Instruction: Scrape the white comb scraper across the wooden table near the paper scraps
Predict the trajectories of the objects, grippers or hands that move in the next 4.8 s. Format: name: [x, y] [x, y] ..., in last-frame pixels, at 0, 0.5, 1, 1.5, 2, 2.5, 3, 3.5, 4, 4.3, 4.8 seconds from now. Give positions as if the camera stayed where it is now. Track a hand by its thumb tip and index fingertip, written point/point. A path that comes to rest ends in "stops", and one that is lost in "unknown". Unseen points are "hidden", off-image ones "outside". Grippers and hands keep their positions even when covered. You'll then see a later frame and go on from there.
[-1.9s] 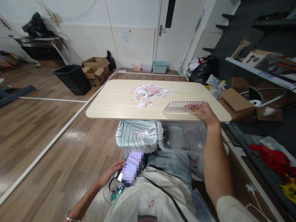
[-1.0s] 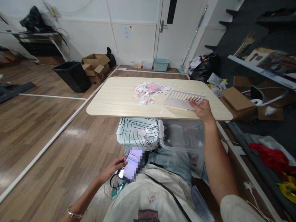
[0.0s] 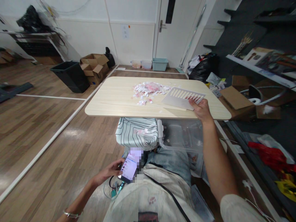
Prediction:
white comb scraper: [183, 99] [182, 99] [182, 100] [182, 100] [179, 104] [185, 107] [187, 111] [182, 101] stops
left hand: [122, 173]/[126, 166] [124, 168]/[126, 166] [125, 163]/[126, 166] [127, 165]/[126, 166] [121, 162]/[127, 159] [124, 160]/[129, 162] [124, 161]/[128, 164] [125, 163]/[126, 165] [128, 176]/[131, 163] [129, 179]/[130, 162] [125, 167]/[130, 163]
right hand: [188, 100]/[186, 99] [188, 100]/[186, 99] [187, 100]/[185, 99] [188, 100]/[185, 99] [185, 104]/[183, 104] [190, 106]/[188, 105] [192, 109]/[190, 108] [187, 101]/[186, 100] [184, 102]/[184, 102] stops

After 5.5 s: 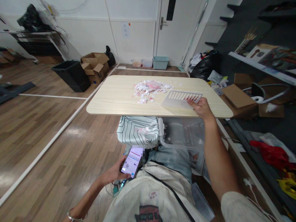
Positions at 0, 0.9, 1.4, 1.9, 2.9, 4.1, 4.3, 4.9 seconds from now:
left hand: [130, 176]/[133, 159] [130, 174]/[132, 158] [130, 170]/[133, 158] [129, 164]/[133, 156] [127, 167]/[133, 159] [130, 165]/[134, 158] stops

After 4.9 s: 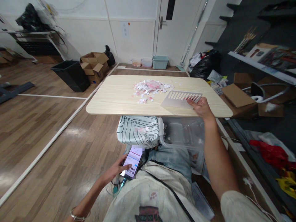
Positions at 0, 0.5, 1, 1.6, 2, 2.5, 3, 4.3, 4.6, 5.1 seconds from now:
left hand: [132, 165]/[134, 157] [133, 168]/[133, 155] [131, 160]/[134, 156] [130, 161]/[134, 156] [129, 158]/[133, 156] [130, 161]/[134, 156] [127, 160]/[132, 158] [122, 174]/[130, 159] stops

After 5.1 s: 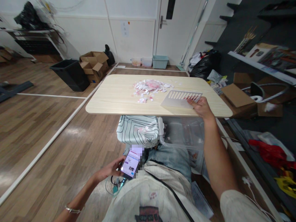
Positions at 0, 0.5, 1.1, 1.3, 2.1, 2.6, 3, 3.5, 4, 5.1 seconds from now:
white comb scraper: [181, 99] [181, 99] [181, 99] [181, 99] [180, 100] [178, 101] [177, 98] [174, 101] [174, 99] [175, 99]
left hand: [122, 175]/[130, 159] [125, 168]/[129, 162] [131, 167]/[134, 159] [130, 165]/[134, 158] [130, 162]/[134, 158] [114, 128]/[114, 132] [116, 95]/[117, 94] [119, 96]/[118, 93] [120, 95]/[116, 93] unknown
right hand: [187, 100]/[185, 99] [186, 100]/[185, 100] [186, 100]/[186, 100] [186, 100]/[186, 100] [185, 100]/[184, 100] [184, 101]/[181, 101] [181, 99]/[179, 100] [178, 101]/[177, 102] [178, 99]/[178, 100] [180, 99]/[178, 100]

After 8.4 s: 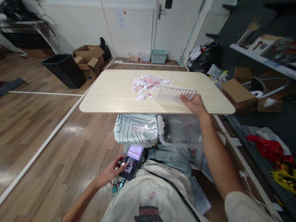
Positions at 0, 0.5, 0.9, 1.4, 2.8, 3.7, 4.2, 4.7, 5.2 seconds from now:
left hand: [127, 162]/[130, 158] [132, 167]/[131, 157] [130, 163]/[131, 159] [125, 156]/[127, 161] [125, 155]/[126, 161] [124, 159]/[126, 161] [124, 165]/[125, 162] [123, 162]/[126, 162] [123, 160]/[128, 158]

